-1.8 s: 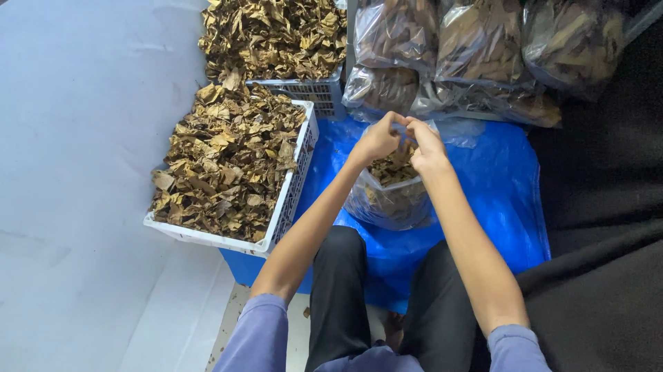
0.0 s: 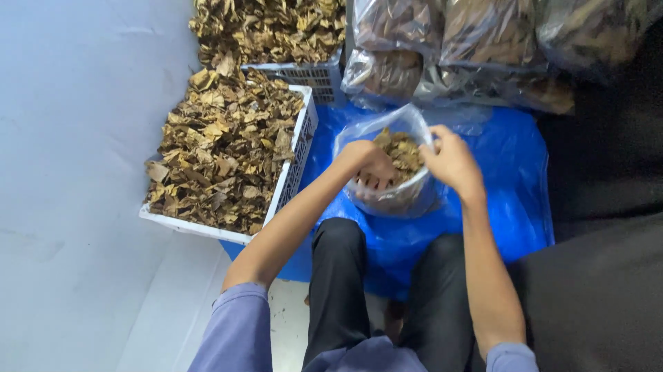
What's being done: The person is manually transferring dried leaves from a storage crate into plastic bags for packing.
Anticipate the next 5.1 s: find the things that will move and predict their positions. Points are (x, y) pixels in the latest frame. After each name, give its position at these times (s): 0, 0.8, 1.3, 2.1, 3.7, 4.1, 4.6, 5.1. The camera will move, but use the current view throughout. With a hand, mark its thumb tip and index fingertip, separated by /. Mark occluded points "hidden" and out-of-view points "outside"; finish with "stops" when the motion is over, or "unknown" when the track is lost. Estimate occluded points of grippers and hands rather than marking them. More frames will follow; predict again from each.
left hand: (383, 185)/(375, 187) (416, 185)/(416, 178) (409, 206)/(419, 162) (363, 174)/(350, 160) (323, 164)/(327, 152) (279, 168)/(281, 155) (151, 167)/(144, 155) (139, 155)/(125, 160)
right hand: (426, 149)/(426, 134) (425, 156)/(418, 142) (436, 162)/(431, 150) (406, 165)/(410, 146) (373, 182)/(373, 176) (352, 155)/(351, 139) (222, 120)/(219, 109) (148, 102)/(165, 95)

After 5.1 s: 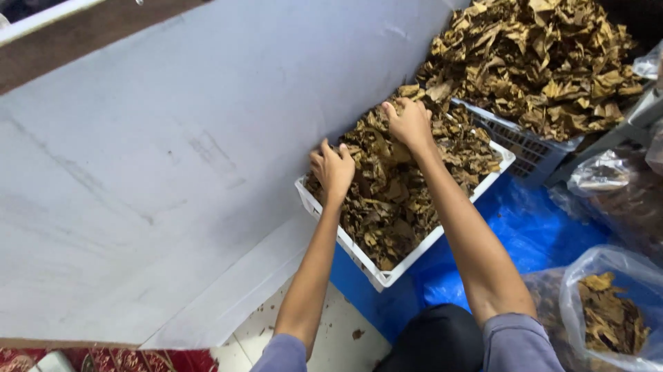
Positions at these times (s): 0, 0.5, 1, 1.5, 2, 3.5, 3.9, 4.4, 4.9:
handful of dried leaves: hidden hidden hidden (401, 94) (416, 91) (650, 285) (644, 303) hidden hidden
left hand: (343, 145)/(327, 140) (355, 124)/(349, 120) (375, 95)/(369, 102) (398, 88)/(396, 86) (413, 76)/(407, 81) outside outside/(660, 269) outside/(654, 284) (629, 322)/(640, 319)
right hand: (382, 105)/(394, 104) (382, 115)/(387, 108) (392, 102)/(398, 101) (404, 89)/(410, 84) (426, 79)/(420, 75) outside outside outside outside

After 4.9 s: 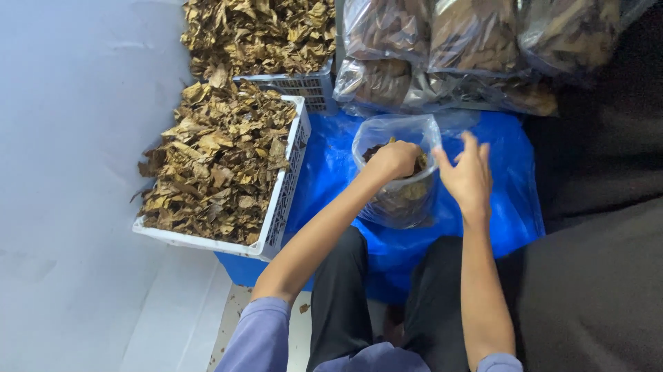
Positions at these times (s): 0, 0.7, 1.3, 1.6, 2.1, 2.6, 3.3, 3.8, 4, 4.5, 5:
clear plastic bag of dried leaves: (398, 174) (391, 180) (389, 182) (392, 183) (391, 185) (390, 182) (388, 181) (380, 173) (378, 172) (365, 172) (365, 172)
left hand: (405, 163)/(413, 157) (407, 173)/(421, 157) (402, 198)/(403, 196) (412, 196)/(407, 198) (355, 183)/(346, 177) (344, 177)/(344, 167) (343, 179)/(345, 167) (345, 187)/(339, 161) (340, 188)/(340, 167) (296, 189)/(297, 175) (256, 196)/(261, 186)
right hand: (436, 153)/(455, 137) (432, 186)/(434, 175) (425, 191)/(427, 181) (433, 188)/(435, 175) (429, 191)/(435, 175) (367, 205)/(356, 183) (371, 195)/(365, 183) (384, 177)/(367, 159) (381, 181)/(371, 158) (321, 138)/(317, 108) (250, 179)/(267, 140)

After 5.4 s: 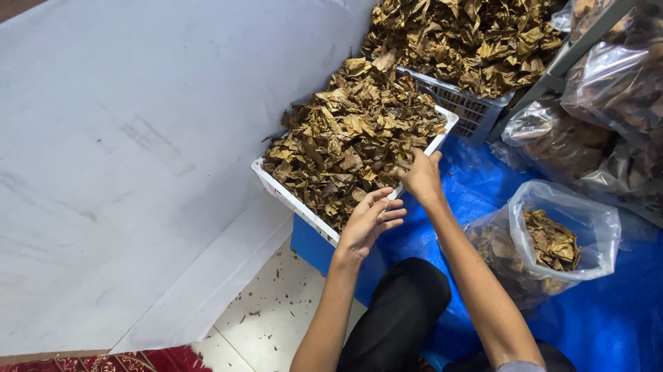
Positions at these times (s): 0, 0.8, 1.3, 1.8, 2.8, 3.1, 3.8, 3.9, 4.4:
handful of dried leaves: (406, 161) (381, 142) (402, 127) (422, 110) (429, 134) (507, 158) (566, 233) hidden hidden
left hand: (386, 200)/(390, 190) (380, 190)/(387, 187) (376, 181)/(385, 172) (368, 153)/(375, 147) (388, 129)/(407, 122) (478, 135)/(497, 131) (596, 213)/(569, 190) (592, 216)/(563, 194) (592, 248)/(583, 227)
right hand: (394, 174)/(408, 151) (367, 145)/(374, 131) (387, 131)/(395, 114) (402, 111)/(413, 92) (424, 138)/(432, 116) (501, 155)/(510, 135) (578, 219)/(582, 202) (568, 227)/(574, 206) (613, 255)/(646, 244)

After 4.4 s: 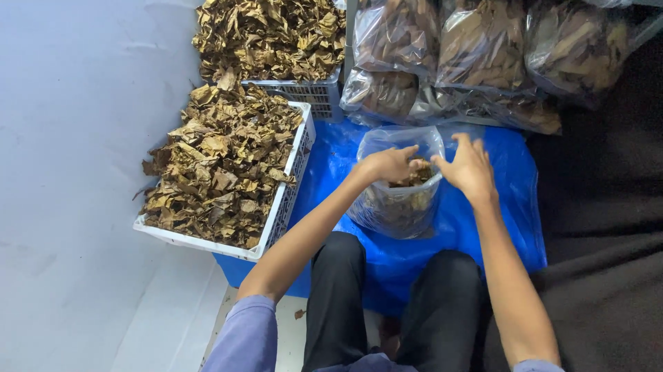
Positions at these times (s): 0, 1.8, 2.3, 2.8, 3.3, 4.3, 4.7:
left hand: (417, 163)/(414, 150) (278, 189)/(269, 177) (196, 163)/(184, 150) (214, 124)/(205, 119) (191, 118)/(197, 118) (193, 112)/(185, 108) (178, 101)/(191, 102)

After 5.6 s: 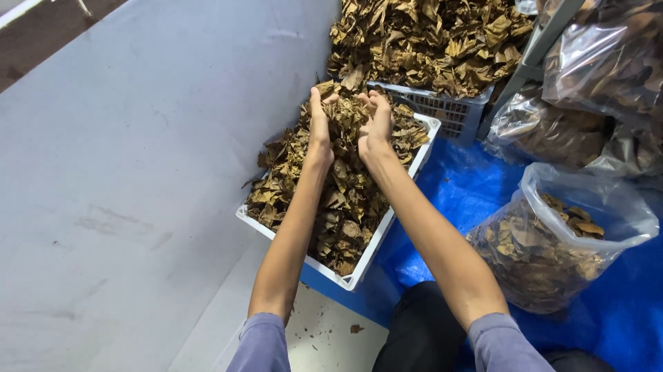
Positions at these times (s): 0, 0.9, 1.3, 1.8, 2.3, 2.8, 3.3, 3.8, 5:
clear plastic bag of dried leaves: (557, 240) (557, 240) (557, 240) (557, 240) (557, 240) (557, 240) (557, 268) (551, 275) (555, 273)
handful of dried leaves: (347, 117) (347, 124) (376, 117) (435, 116) (599, 191) hidden hidden hidden hidden
left hand: (313, 86)/(340, 92) (340, 115)/(341, 104) (356, 91)/(360, 82) (425, 95)/(440, 91) (639, 161)/(615, 166) (614, 187)/(577, 170) (567, 229)/(571, 205) (531, 226)/(520, 224) (526, 215)/(526, 207)
right hand: (373, 97)/(371, 92) (357, 111)/(358, 104) (396, 94)/(395, 97) (457, 103)/(454, 98) (632, 161)/(624, 161) (622, 187)/(610, 194) (604, 275)/(591, 239) (609, 281)/(629, 248) outside

